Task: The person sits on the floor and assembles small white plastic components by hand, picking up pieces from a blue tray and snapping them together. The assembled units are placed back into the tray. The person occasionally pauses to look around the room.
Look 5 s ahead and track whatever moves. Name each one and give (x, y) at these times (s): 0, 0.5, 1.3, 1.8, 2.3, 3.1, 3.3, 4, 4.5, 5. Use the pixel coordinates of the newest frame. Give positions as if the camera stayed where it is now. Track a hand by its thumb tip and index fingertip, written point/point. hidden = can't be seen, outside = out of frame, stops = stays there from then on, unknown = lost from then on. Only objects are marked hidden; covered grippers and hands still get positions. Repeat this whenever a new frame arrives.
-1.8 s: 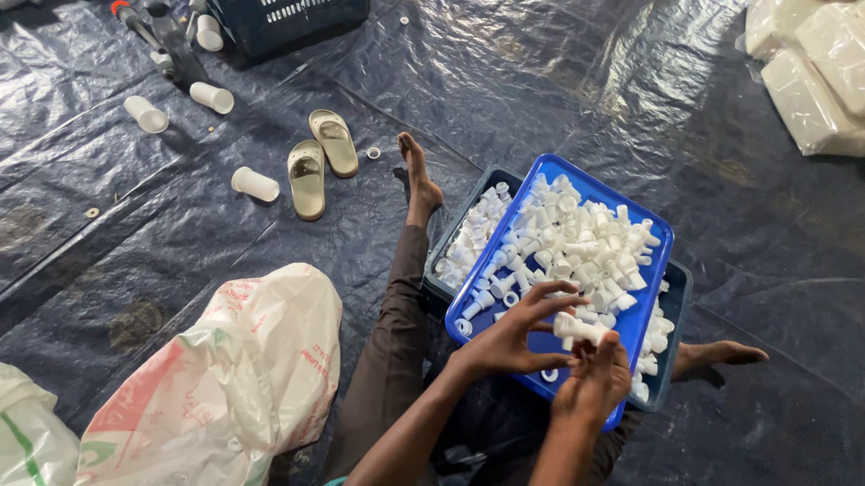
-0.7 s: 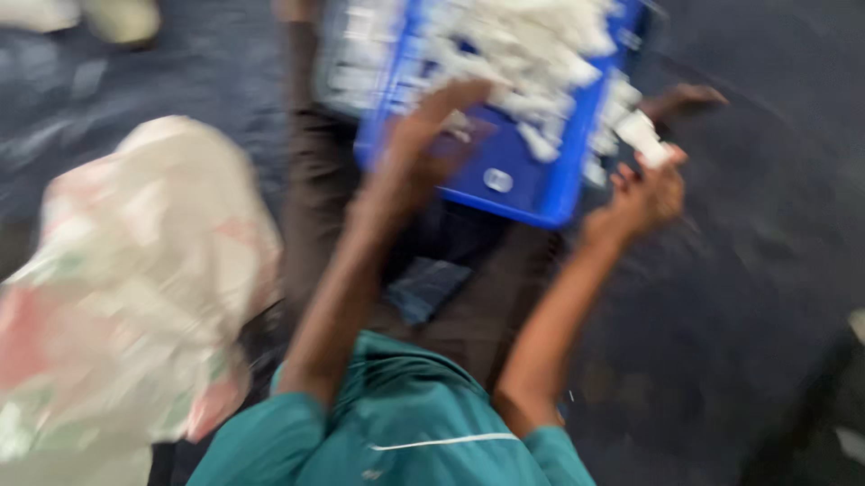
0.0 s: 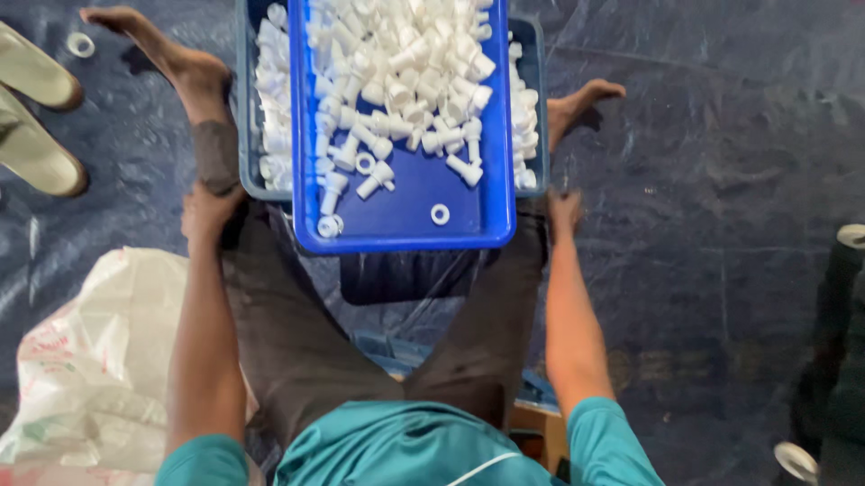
left hand: (246, 187)/(194, 178) (261, 211)/(184, 184) (246, 210)/(195, 192) (266, 243)/(223, 214) (276, 225)/(250, 200) (268, 225)/(240, 207) (259, 226)/(233, 206) (235, 237)/(207, 222) (239, 223)/(199, 198) (230, 246)/(202, 228)
right hand: (546, 179)/(560, 188) (504, 210)/(537, 192) (524, 255)/(562, 230) (537, 246)/(561, 232) (526, 246)/(523, 250) (516, 229)/(515, 237) (521, 233)/(519, 239) (528, 240)/(535, 237) (521, 296)/(539, 275) (459, 420)/(443, 401)

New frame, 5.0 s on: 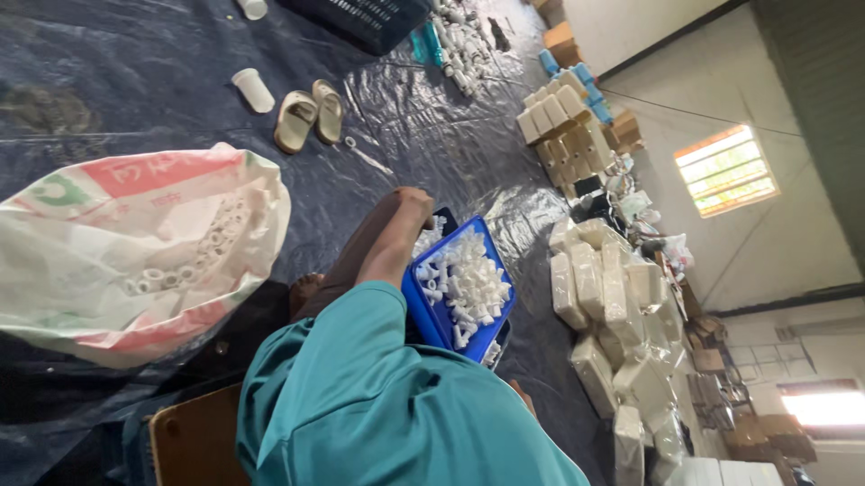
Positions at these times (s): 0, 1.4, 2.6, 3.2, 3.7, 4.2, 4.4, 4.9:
left hand: (431, 227)/(420, 214) (393, 204)/(387, 202) (441, 304)/(440, 301) (492, 279)/(477, 279) (490, 291)/(483, 292) (492, 291)/(480, 292) (494, 296)/(485, 298) (500, 299)/(486, 300)
right hand: (500, 351)/(478, 353) (545, 291)/(542, 290) (437, 333)/(437, 329) (486, 299)/(484, 302) (488, 307)/(487, 306) (499, 298)/(498, 294) (497, 299)/(499, 294) (495, 302)/(491, 298)

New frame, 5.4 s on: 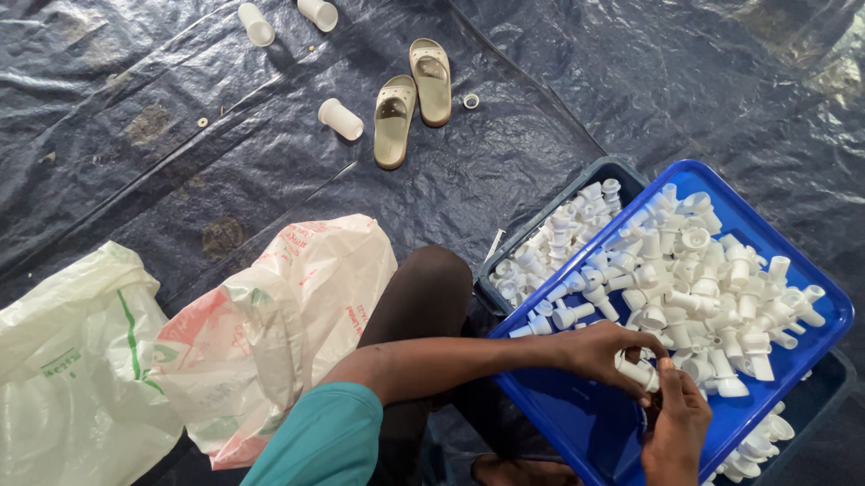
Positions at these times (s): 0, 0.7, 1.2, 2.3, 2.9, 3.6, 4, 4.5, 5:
white plastic tap body: (637, 371) (631, 374) (646, 348) (646, 342) (654, 336) (665, 350) (663, 358) (665, 357) (642, 343)
left hand: (643, 399)/(666, 357) (636, 392)/(659, 356) (658, 358)/(669, 334) (653, 354)/(666, 335) (656, 338)/(675, 325) (646, 363)/(686, 342) (642, 364)/(670, 354) (640, 355)/(668, 348) (633, 343)/(635, 329)
right hand: (669, 364)/(653, 372) (657, 359)/(636, 393) (739, 385)/(693, 372) (671, 353)/(666, 354) (672, 356)/(670, 349) (689, 364)/(673, 356) (685, 360)/(680, 351) (689, 357)/(663, 377) (669, 362)/(645, 378)

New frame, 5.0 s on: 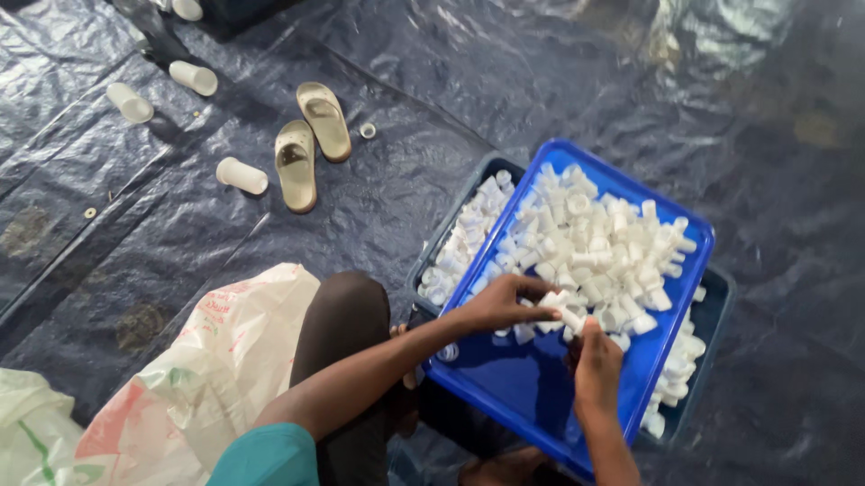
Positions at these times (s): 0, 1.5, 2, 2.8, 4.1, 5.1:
white plastic tap body: (566, 312) (552, 320) (551, 330) (551, 317) (567, 350) (373, 359)
white plastic ring nut: (449, 351) (449, 351) (449, 351) (449, 351) (503, 289) (333, 288)
left hand: (557, 315)/(559, 301) (559, 294)/(552, 313) (564, 317)/(559, 315) (557, 285)/(560, 301) (491, 311)/(502, 304) (339, 280)/(349, 269)
right hand: (592, 322)/(578, 343) (574, 339)/(571, 344) (567, 325)/(547, 354) (602, 320)/(562, 338) (550, 349)/(564, 337) (382, 389)/(392, 351)

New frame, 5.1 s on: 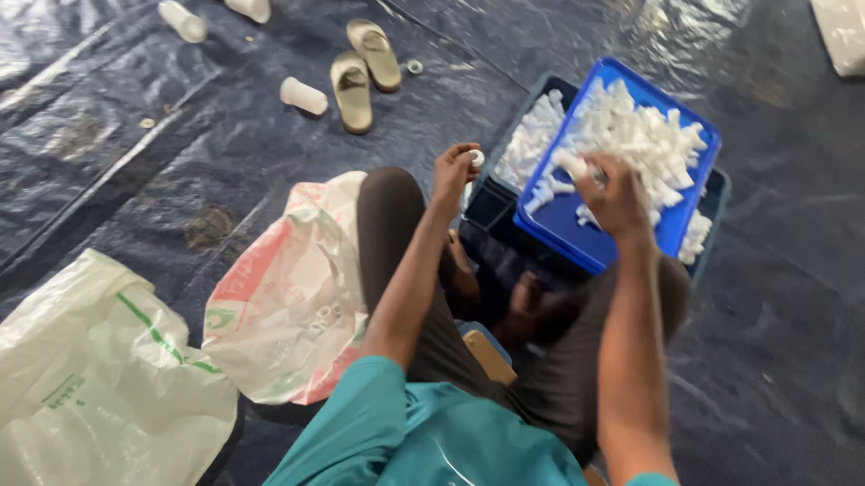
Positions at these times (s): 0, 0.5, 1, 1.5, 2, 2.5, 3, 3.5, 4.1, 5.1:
white plastic tap body: (573, 166) (448, 205) (481, 230) (464, 212) (455, 212) (429, 200) (431, 197) (422, 208) (421, 197) (402, 212)
white plastic ring nut: (476, 158) (404, 193) (407, 195) (440, 191) (436, 186) (411, 179) hidden hidden hidden hidden
left hand: (474, 157)/(479, 150) (406, 193)/(401, 184) (407, 198)/(399, 181) (438, 195)/(439, 191) (437, 195)/(441, 193) (406, 193)/(417, 190) (410, 193)/(425, 195) (400, 193)/(412, 199) (397, 194)/(410, 190) (382, 206)/(388, 205)
right hand: (582, 183)/(586, 162) (461, 196)/(453, 177) (494, 216)/(475, 224) (481, 212)/(468, 209) (461, 222)/(461, 210) (432, 206)/(438, 185) (433, 203)/(440, 183) (429, 220)/(434, 211) (438, 195)/(429, 207) (414, 205)/(412, 197)

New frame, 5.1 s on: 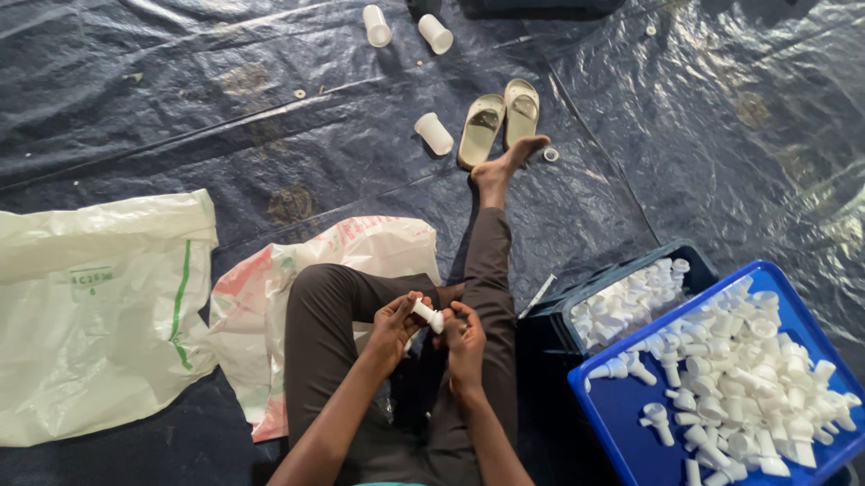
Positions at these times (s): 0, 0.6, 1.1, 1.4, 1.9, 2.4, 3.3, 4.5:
white plastic tap body: (427, 316) (425, 318) (428, 321) (415, 334) (423, 316) (420, 316) (427, 319) (445, 305)
left hand: (410, 298)/(418, 298) (404, 297)/(416, 297) (410, 299)/(421, 299) (415, 301)/(418, 293) (409, 297)/(419, 304) (405, 298)/(413, 306) (408, 298)/(421, 303) (434, 298)/(436, 284)
right hand: (442, 318)/(447, 305) (452, 314)/(432, 334) (447, 318)/(432, 338) (431, 323)/(428, 321) (421, 329)/(429, 309) (424, 327)/(439, 303) (447, 316)/(431, 330) (454, 316)/(446, 306)

